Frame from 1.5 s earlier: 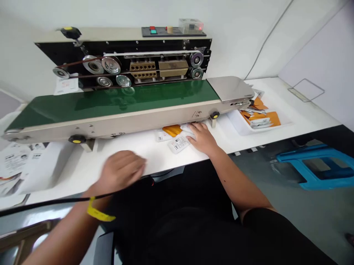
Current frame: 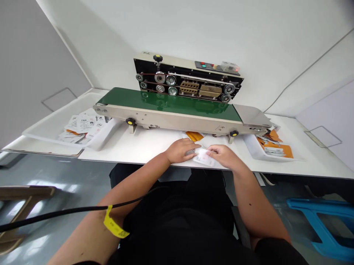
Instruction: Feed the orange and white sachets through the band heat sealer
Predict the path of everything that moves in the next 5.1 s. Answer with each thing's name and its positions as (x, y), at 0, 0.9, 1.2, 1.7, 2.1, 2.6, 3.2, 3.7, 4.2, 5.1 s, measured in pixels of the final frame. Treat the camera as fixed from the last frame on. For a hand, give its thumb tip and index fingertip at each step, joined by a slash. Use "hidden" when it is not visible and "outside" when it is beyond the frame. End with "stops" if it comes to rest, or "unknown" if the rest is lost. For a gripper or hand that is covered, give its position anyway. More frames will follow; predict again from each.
white sachet: (204, 156) (226, 98) (219, 96) (219, 96) (219, 96) (219, 96) (219, 96) (219, 96) hidden hidden
white sachet: hidden hidden hidden (190, 140) (194, 138) (233, 111) (216, 97) (199, 95) stops
orange sachet: (194, 136) (194, 136) (194, 136) (194, 136) (194, 136) (194, 136) (194, 136) (192, 141) (192, 142) (198, 143)
left hand: (196, 154)/(200, 146) (191, 148)/(193, 135) (190, 146)/(191, 135) (185, 139)/(188, 138) (188, 142)/(191, 140) (190, 148)/(195, 137) (191, 148)/(194, 138) (193, 149)/(194, 137) (192, 149)/(194, 139) (192, 149)/(197, 143)
right hand: (207, 153)/(208, 154) (234, 94)/(235, 97) (220, 123)/(220, 127) (195, 146)/(193, 139) (205, 142)/(201, 139) (237, 116)/(237, 116) (227, 102)/(227, 101) (196, 153)/(193, 142) (197, 153)/(192, 143) (198, 149)/(194, 146)

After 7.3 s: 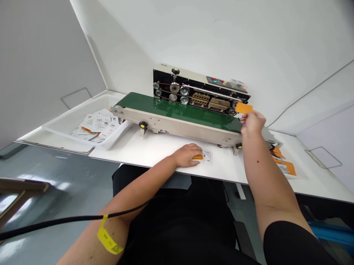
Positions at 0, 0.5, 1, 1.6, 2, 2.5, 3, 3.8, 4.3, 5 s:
orange sachet: (243, 108) (225, 108) (213, 107) (213, 107) (213, 107) (213, 107) (213, 107) (213, 107) hidden hidden
orange sachet: (197, 157) (199, 157) (205, 160) (213, 164) (214, 166) (212, 147) (214, 157) (264, 121) (234, 110) (235, 109)
left hand: (199, 163)/(203, 157) (199, 164)/(203, 157) (200, 153)/(201, 153) (203, 157)/(204, 149) (203, 159)/(202, 155) (197, 146)/(192, 141) (201, 156)/(203, 143) (200, 156)/(198, 152) stops
right hand: (243, 113)/(248, 110) (230, 109)/(232, 109) (210, 159)/(209, 152) (203, 160)/(198, 160) (203, 161)/(203, 165) (209, 154)/(205, 156) (203, 158)/(201, 160) (251, 126)/(251, 130) (232, 114)/(235, 112) (232, 112)/(234, 110)

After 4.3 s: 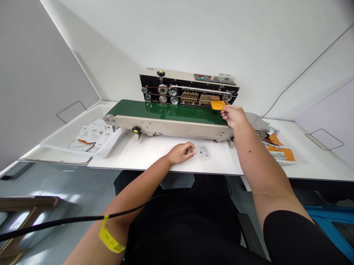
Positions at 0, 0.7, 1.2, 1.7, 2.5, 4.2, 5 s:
white sachet: (203, 152) (203, 152) (203, 152) (193, 151) (189, 144) (232, 107) (215, 104)
orange sachet: (218, 105) (220, 104) (199, 104) (199, 104) (199, 104) hidden hidden
left hand: (195, 154)/(193, 151) (193, 154)/(193, 151) (194, 154)/(194, 152) (196, 157)/(197, 146) (184, 140)/(186, 139) (190, 147)/(190, 145) (189, 148)/(191, 147)
right hand: (222, 109)/(225, 106) (223, 107)/(224, 104) (211, 156)/(210, 146) (193, 165)/(193, 151) (197, 155)/(196, 147) (234, 110)/(238, 108) (223, 107)/(222, 106)

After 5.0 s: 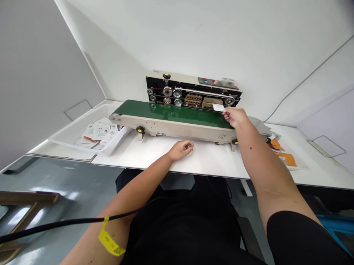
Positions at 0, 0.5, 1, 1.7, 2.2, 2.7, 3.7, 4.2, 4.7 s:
white sachet: (218, 107) (204, 106) (204, 106) (204, 106) (204, 106) (204, 106) hidden hidden hidden
white sachet: hidden hidden hidden (197, 151) (247, 107) (218, 104) (176, 99) stops
right hand: (225, 110)/(225, 109) (202, 155)/(200, 147) (198, 144)/(202, 142) (199, 149)/(196, 149) (256, 112)/(257, 108) unknown

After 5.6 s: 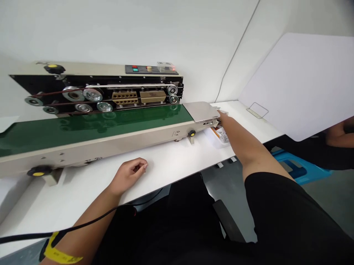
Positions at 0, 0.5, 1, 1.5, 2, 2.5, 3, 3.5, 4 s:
bunch of orange and white sachets: hidden hidden hidden (224, 121) (237, 111) (235, 98) (154, 170) (151, 169) (147, 173)
left hand: (147, 165)/(146, 169) (147, 166)/(147, 169) (148, 167)/(148, 170) (146, 169)/(148, 171) (148, 167)/(148, 170) (147, 167)/(148, 170) (151, 187)/(151, 164) (147, 178)/(151, 161) (129, 164)/(135, 160)

